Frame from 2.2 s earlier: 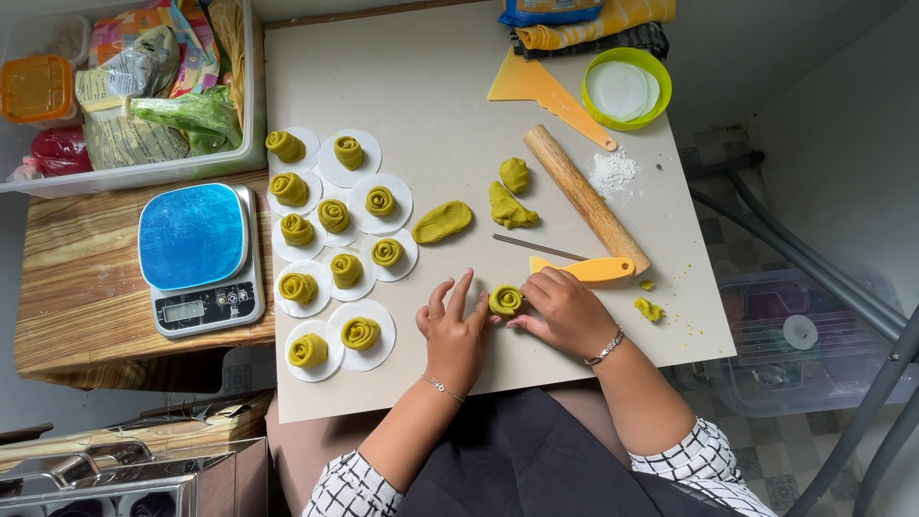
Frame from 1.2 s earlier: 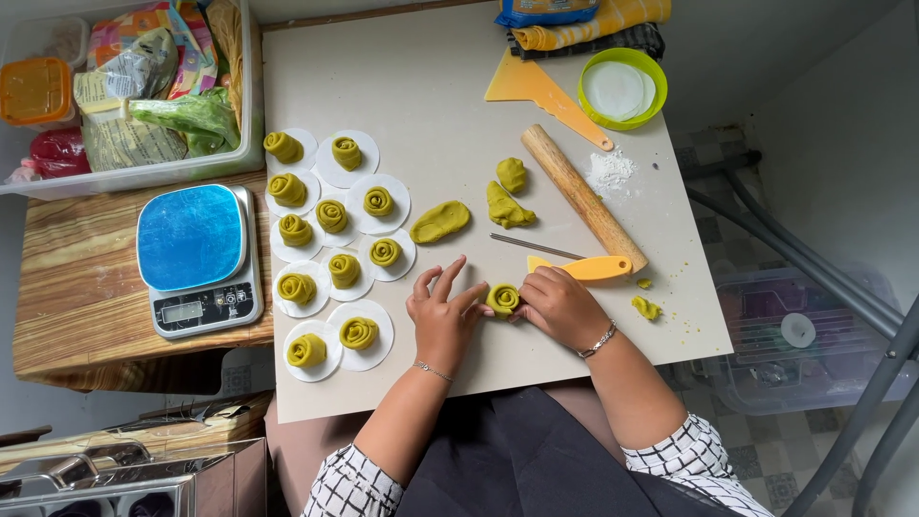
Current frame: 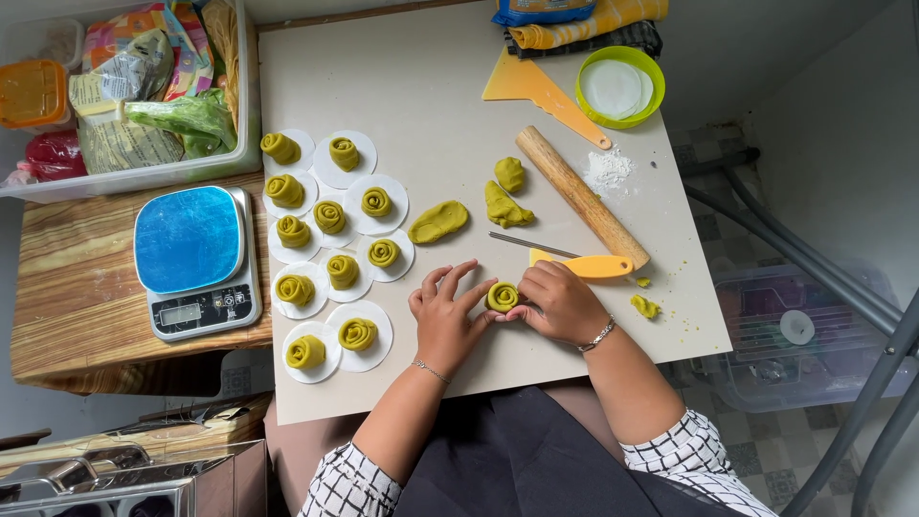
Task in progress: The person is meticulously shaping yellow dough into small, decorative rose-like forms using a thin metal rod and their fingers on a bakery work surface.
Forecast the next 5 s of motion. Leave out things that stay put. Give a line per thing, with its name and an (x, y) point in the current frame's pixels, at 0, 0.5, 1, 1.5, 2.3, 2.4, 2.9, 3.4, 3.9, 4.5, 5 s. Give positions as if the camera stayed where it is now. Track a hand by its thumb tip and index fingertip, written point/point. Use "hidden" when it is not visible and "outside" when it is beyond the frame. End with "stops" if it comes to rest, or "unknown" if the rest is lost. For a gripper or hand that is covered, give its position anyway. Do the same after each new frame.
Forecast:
right hand: (506, 308)/(523, 299) (510, 304)/(524, 302) (509, 303)/(523, 304) (516, 310)/(522, 283) (517, 309)/(515, 288) (516, 308)/(515, 289) (510, 311)/(516, 286) (523, 309)/(512, 286) (526, 312)/(517, 299) (536, 313)/(515, 298) (536, 304)/(511, 283)

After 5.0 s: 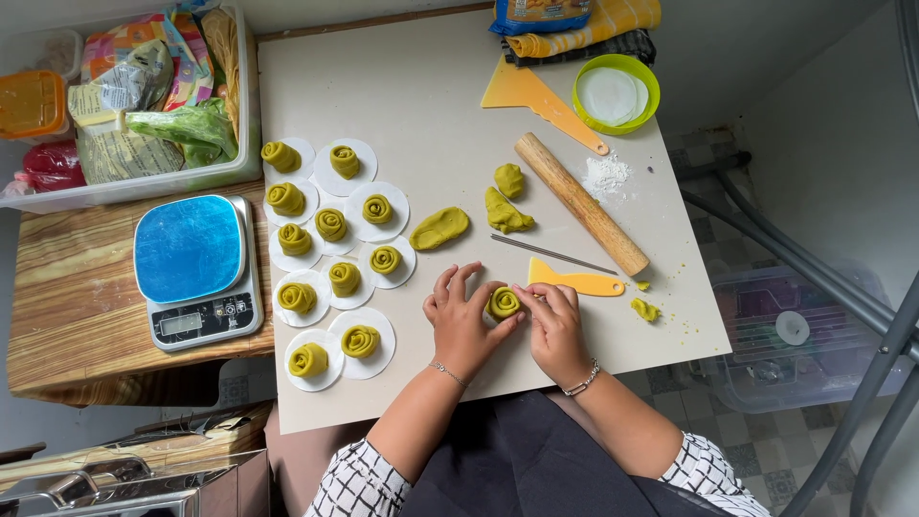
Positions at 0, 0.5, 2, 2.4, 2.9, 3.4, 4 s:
left hand: (519, 319)/(501, 291) (519, 318)/(503, 290) (520, 318)/(500, 288) (518, 317)/(501, 293) (521, 320)/(503, 283) (499, 241)/(492, 241) (579, 209)/(577, 179)
right hand: (538, 309)/(513, 288) (542, 310)/(517, 297) (547, 306)/(523, 300) (540, 308)/(518, 304) (558, 301)/(537, 291) (631, 103)/(645, 88) (619, 105)/(633, 92)

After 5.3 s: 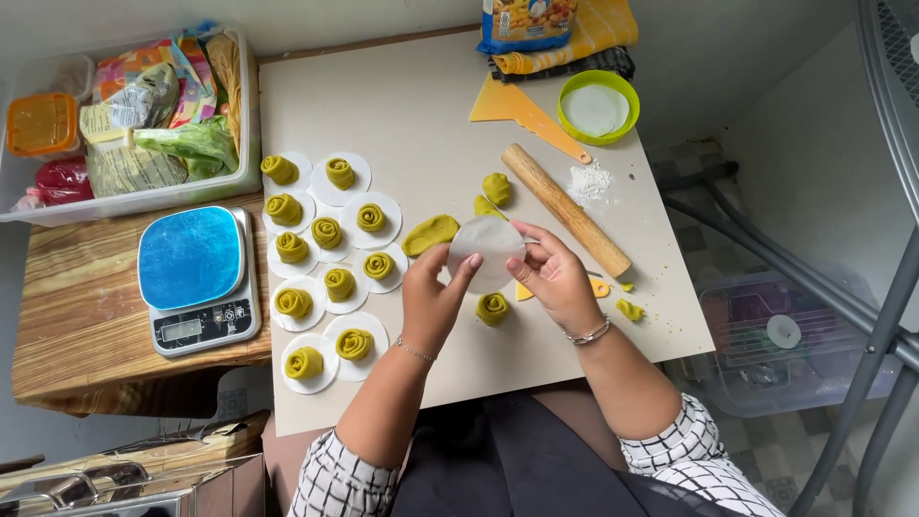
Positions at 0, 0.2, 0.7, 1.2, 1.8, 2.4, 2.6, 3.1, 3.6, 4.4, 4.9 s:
yellow dough rose: (492, 307) (492, 307) (492, 307) (492, 307) (489, 307) (489, 300) (464, 323) (450, 338) (447, 341) (450, 344) (444, 336)
small yellow plastic scraper: (592, 287) (592, 287) (547, 284) (551, 286) (527, 312) (522, 308) (498, 335) (477, 350) (472, 353) (529, 314) (541, 317)
round white paper liner: (487, 254) (458, 281) (445, 327) (451, 331) (452, 344) stops
left hand: (480, 259)/(468, 257) (441, 286)/(426, 258) (430, 335)/(427, 309) (456, 345)/(451, 321) (481, 326)/(471, 295) (487, 320)/(471, 285) (461, 344)/(443, 308) (448, 361)/(429, 326) (452, 364)/(424, 322) (449, 368)/(430, 323) (438, 357)/(417, 326)
right hand: (507, 262)/(514, 221) (502, 266)/(510, 231) (557, 293)/(558, 278) (563, 289)/(562, 283) (536, 316)/(532, 311) (522, 313)/(521, 305) (502, 338)/(497, 326) (486, 355)/(480, 344) (485, 359)/(481, 350) (542, 327)/(539, 312) (450, 355)/(449, 326)

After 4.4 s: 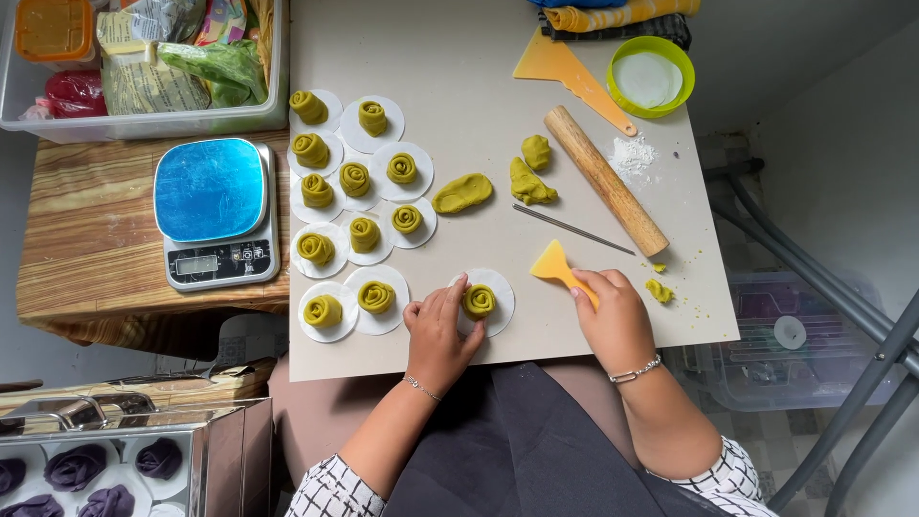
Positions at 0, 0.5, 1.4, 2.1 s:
right hand: (580, 290)/(577, 275) (483, 309)/(484, 280) (476, 309)/(475, 277) (476, 303)/(471, 277)

